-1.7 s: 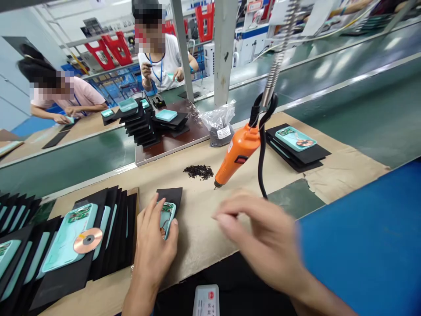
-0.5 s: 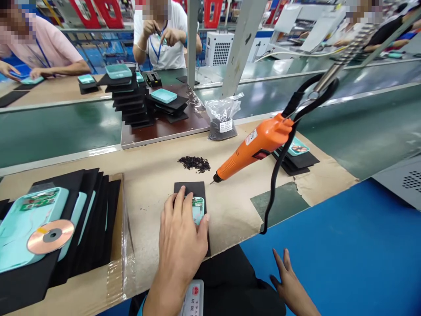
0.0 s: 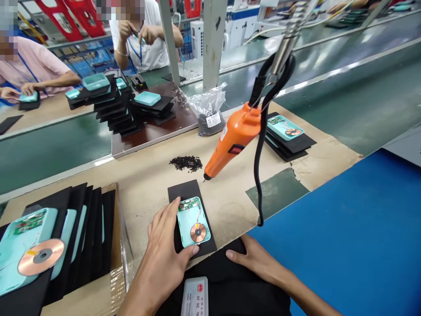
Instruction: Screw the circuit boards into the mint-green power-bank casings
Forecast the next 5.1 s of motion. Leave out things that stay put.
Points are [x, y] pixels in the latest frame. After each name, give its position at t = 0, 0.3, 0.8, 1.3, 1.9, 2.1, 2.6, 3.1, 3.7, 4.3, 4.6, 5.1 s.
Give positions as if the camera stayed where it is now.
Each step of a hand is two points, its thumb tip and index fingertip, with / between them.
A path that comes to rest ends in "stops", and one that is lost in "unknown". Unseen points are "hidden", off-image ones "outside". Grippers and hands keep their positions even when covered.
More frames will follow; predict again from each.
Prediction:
orange electric screwdriver: [233, 140] [233, 140] [233, 140] [233, 140] [227, 136] [207, 108] [189, 123] [191, 124] [191, 127] [200, 134] [202, 132] [196, 134]
mint-green casing with black foam pad: [193, 222] [193, 221] [192, 221] [191, 216] [196, 214] stops
left hand: [189, 240]/[180, 199] [178, 204]/[169, 182] [180, 162]/[182, 163] [172, 175]/[170, 181] [171, 188]/[175, 188] [173, 189]/[176, 190] [176, 189]/[175, 192] [176, 189]/[175, 192] [175, 188]/[175, 192] [189, 197]/[187, 198] [188, 197]/[185, 198] [187, 197]/[183, 199]
right hand: [227, 249]/[223, 227] [243, 245]/[236, 235] [194, 260]/[196, 220] [188, 243]/[184, 210] [199, 146]/[207, 139] [178, 125]/[191, 114] [160, 132]/[176, 130] [157, 134]/[178, 133] [156, 138]/[177, 136] [162, 160]/[184, 151] [163, 157]/[185, 152] [160, 166]/[179, 161]

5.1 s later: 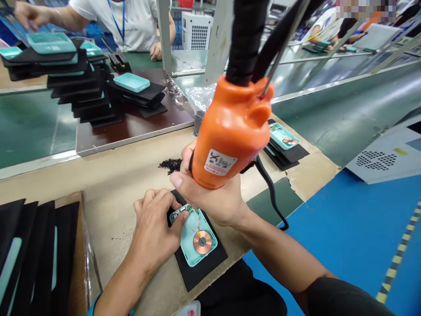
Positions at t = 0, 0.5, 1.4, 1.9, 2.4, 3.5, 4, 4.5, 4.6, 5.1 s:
orange electric screwdriver: [227, 140] [216, 145] [251, 129] [257, 124] [318, 138] [228, 147] [178, 160] [170, 156] [179, 159] [258, 139]
mint-green casing with black foam pad: [194, 233] [194, 236] [202, 231] [207, 230] [207, 230] [194, 226] [194, 226] [195, 223] stops
left hand: [181, 211]/[177, 214] [180, 211]/[178, 213] [180, 195]/[179, 194] [171, 164]/[174, 166] [187, 183]/[176, 202] [178, 220]/[179, 208] [177, 219]/[179, 208] [179, 221]/[177, 207] [178, 221]/[176, 208] [183, 205]/[174, 189]
right hand: [159, 183]/[186, 175] [158, 190]/[187, 177] [214, 131]/[226, 132] [222, 128]/[231, 131] [276, 124]/[268, 128] [119, 203]/[173, 165] [106, 205]/[153, 177] [115, 201]/[152, 168] [120, 196]/[156, 166] [203, 147]/[223, 138]

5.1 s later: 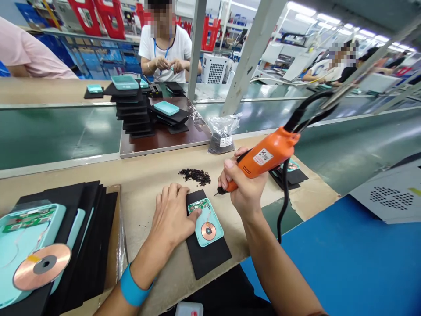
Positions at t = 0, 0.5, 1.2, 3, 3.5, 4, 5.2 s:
orange electric screwdriver: [260, 158] [268, 170] stops
mint-green casing with black foam pad: [205, 222] [207, 228] [309, 149] [297, 160] stops
left hand: [196, 207]/[190, 193] [202, 210]/[198, 193] [203, 197]/[197, 192] unknown
right hand: [225, 160]/[238, 156] [223, 217]/[237, 200] [308, 148]/[311, 138] unknown

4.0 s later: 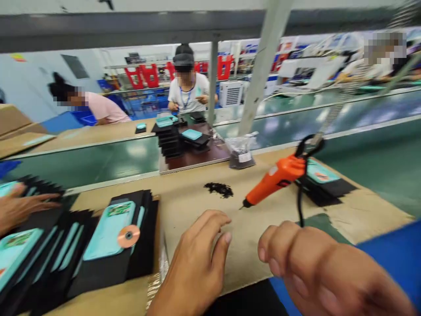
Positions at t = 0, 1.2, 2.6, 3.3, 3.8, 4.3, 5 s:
orange electric screwdriver: [274, 180] [274, 180] [274, 180] [274, 180] [274, 180] [273, 170] [270, 159]
mint-green casing with black foam pad: [111, 230] [116, 230] [222, 240] [221, 238] [223, 235] stops
left hand: [217, 230]/[226, 220] [127, 241]/[119, 248] [222, 261]/[226, 261] [208, 188]/[211, 186] [209, 189]/[211, 190] [207, 201]/[208, 203] [213, 204]/[212, 206]
right hand: [309, 277]/[284, 277] [221, 233]/[222, 245] [235, 218]/[225, 211] [214, 279]/[212, 244] [221, 274]/[217, 242] [246, 173]/[250, 170] [241, 157]/[246, 162]

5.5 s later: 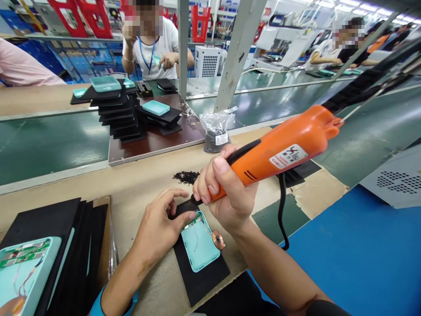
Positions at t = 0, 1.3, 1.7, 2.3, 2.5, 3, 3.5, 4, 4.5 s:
orange electric screwdriver: [271, 154] [236, 165] [240, 161] [279, 150] [277, 154] [297, 156] [279, 167] [269, 168] [267, 169]
left hand: [190, 209]/[188, 199] [188, 220]/[190, 215] [189, 219]/[190, 217] [180, 185]/[185, 178] [184, 179]/[188, 178] [180, 184]/[176, 194] [182, 206]/[181, 210] [183, 209]/[185, 212] [184, 209]/[183, 213]
right hand: [215, 153]/[224, 157] [180, 194]/[200, 186] [196, 181]/[207, 168] [235, 153]/[239, 150] [238, 152]/[237, 151] [252, 152]/[248, 151] [234, 162]/[237, 162] [227, 165]/[230, 165] [222, 167]/[227, 167]

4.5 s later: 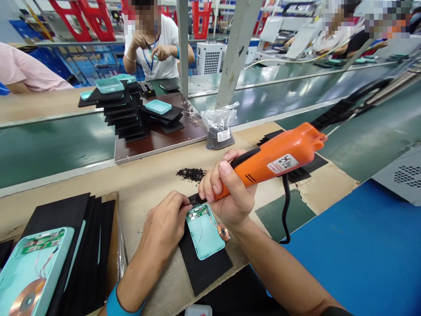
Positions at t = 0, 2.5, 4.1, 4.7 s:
orange electric screwdriver: [264, 162] [209, 168] [262, 174] [262, 174]
left hand: [187, 204]/[187, 209] [192, 217]/[191, 215] unknown
right hand: [221, 161]/[227, 161] [167, 197]/[183, 175] unknown

